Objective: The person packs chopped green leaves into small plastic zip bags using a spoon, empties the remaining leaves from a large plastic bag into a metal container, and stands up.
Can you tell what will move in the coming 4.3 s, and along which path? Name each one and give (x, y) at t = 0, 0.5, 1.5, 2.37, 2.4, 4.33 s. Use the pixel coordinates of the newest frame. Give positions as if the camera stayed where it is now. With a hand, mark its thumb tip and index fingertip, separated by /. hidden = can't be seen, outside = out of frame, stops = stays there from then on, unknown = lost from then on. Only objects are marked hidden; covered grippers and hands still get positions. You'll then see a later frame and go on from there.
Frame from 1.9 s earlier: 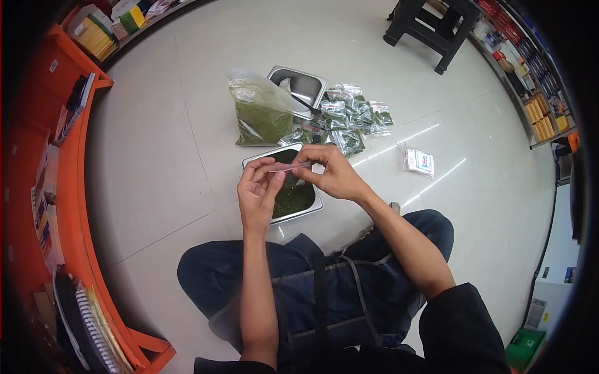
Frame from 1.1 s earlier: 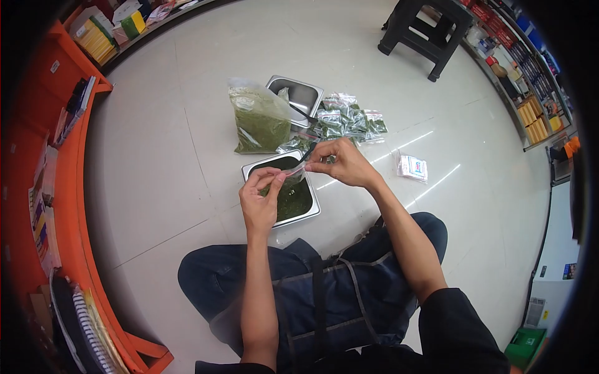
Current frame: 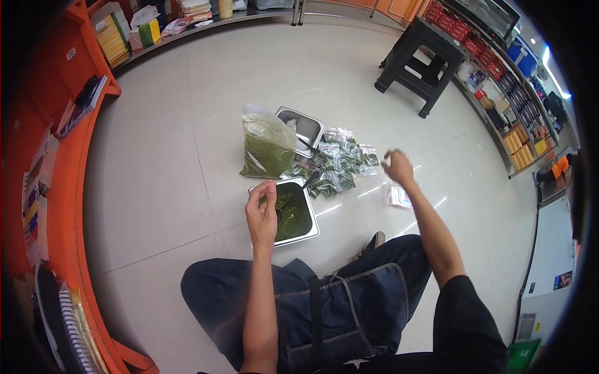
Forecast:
right hand: (381, 164)/(386, 158) (383, 199)/(384, 189) (390, 187)/(392, 183) (389, 190)/(391, 185) (390, 188)/(391, 183) (388, 185)/(391, 182)

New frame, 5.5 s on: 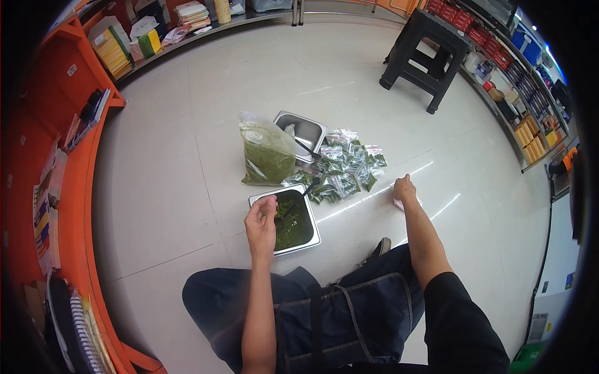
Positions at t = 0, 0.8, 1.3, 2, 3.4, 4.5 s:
small clear zip bag: hidden (397, 177) (323, 207) (308, 223) (304, 215) (313, 221)
left hand: (271, 199)/(276, 200) (275, 200)/(276, 197) (316, 218)/(322, 217) (306, 218)/(308, 214) (307, 212)/(305, 215) (320, 226)/(314, 233)
right hand: (397, 191)/(398, 187) (392, 171)/(399, 171) (340, 193)/(340, 198) (315, 220)/(315, 212) (312, 214)/(311, 212) (318, 218)/(314, 213)

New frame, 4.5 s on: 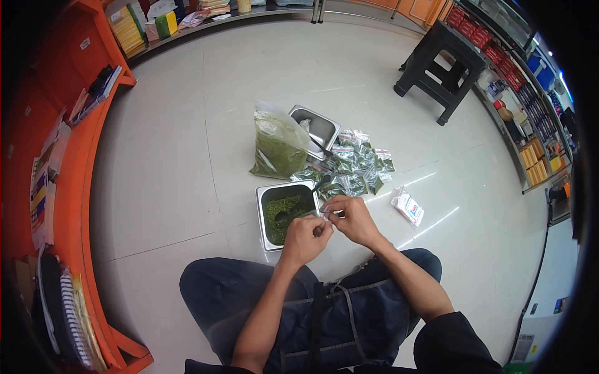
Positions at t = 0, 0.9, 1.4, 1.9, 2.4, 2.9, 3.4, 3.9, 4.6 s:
small clear zip bag: (323, 218) (326, 222) (328, 223) (320, 224) (269, 215) (270, 215) (274, 216) (278, 216) (282, 216)
metal container of chopped leaves: (290, 214) (290, 214) (290, 214) (290, 214) (292, 215) (297, 216) (301, 217) (305, 216) (306, 215)
black spoon: (314, 190) (314, 190) (314, 190) (314, 190) (314, 200) (307, 214) (316, 199) (313, 220) (323, 200)
left hand: (330, 224)/(323, 230) (321, 226)/(322, 216) (323, 227)/(324, 215) (319, 221)/(315, 210) (277, 202)/(270, 208) (279, 198)/(276, 203) (283, 198)/(280, 204) (288, 197)/(286, 205) (288, 198)/(285, 203)
right hand: (328, 216)/(324, 210) (319, 234)/(318, 231) (318, 240)/(317, 235) (317, 230)/(317, 227) (317, 219)/(313, 199) (319, 219)/(313, 207) (331, 211)/(323, 201) (324, 224)/(318, 212) (329, 206)/(334, 210)

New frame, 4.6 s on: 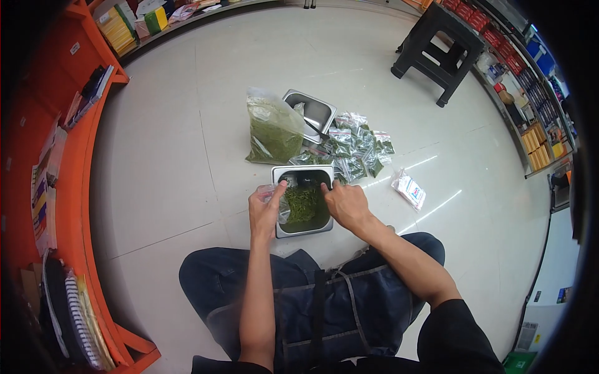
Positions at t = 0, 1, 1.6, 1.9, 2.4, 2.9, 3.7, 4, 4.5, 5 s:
small clear zip bag: (278, 202) (258, 200) (249, 196) (248, 196) (251, 197) (248, 198) (274, 195) (280, 196) (293, 198) (292, 198)
metal container of chopped leaves: (303, 200) (288, 198) (285, 193) (283, 192) (283, 194) (282, 195) (290, 193) stops
black spoon: (320, 184) (320, 201) (321, 197) (319, 196) (316, 196) (314, 196) (321, 179) (318, 185) (315, 189) (303, 194)
left hand: (284, 183)/(282, 189) (266, 182)/(268, 188) (260, 179)/(262, 185) (257, 179)/(257, 185) (261, 179)/(261, 187) (260, 180)/(263, 184) (277, 199)/(269, 189) (283, 202)/(277, 190) (290, 204)/(285, 190) (298, 200)/(288, 190)
right hand: (326, 190)/(332, 194) (327, 200)/(328, 202) (326, 199)/(325, 202) (324, 197)/(325, 199) (325, 196)/(324, 197) (323, 196)/(322, 197) (339, 179)/(334, 179) (337, 182)/(331, 182) (332, 185)/(329, 184) (329, 196)/(315, 190)

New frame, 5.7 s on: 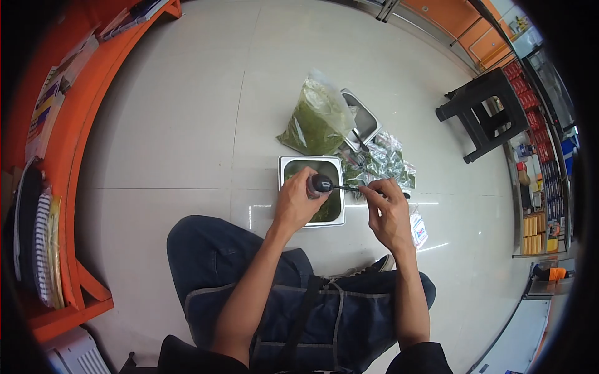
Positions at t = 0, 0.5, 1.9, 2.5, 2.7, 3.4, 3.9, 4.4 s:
small clear zip bag: (314, 190) (303, 184) (328, 184) (333, 188) (331, 189) (326, 193) (333, 188) (326, 186)
black spoon: (347, 189) hidden hidden hidden hidden hidden (340, 224) (340, 224)
left hand: (329, 191)/(318, 180) (317, 180)/(303, 176) (318, 181)/(312, 179) (329, 186)/(322, 185) (324, 185)/(316, 185) (319, 184)/(312, 180) (327, 190)/(325, 182) (313, 186)/(312, 179)
right hand: (373, 203)/(362, 189) (348, 200)/(345, 192) (341, 189)/(344, 187) (338, 193)/(343, 193) (337, 194)/(341, 194) (337, 193)/(341, 192) (348, 187)/(350, 186) (345, 191)/(343, 184)

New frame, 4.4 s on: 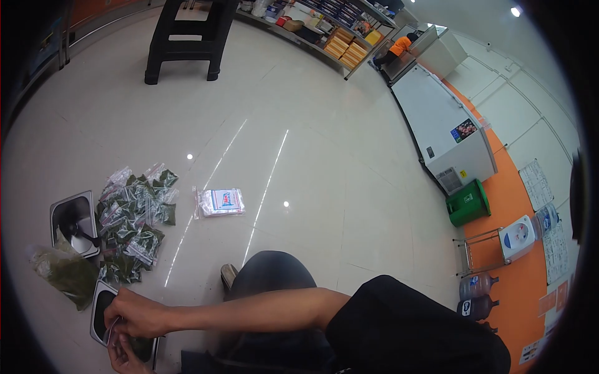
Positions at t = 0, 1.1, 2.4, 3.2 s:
left hand: (119, 335)/(114, 327) (111, 342)/(108, 331) (108, 345)/(104, 333) (107, 345)/(105, 334)

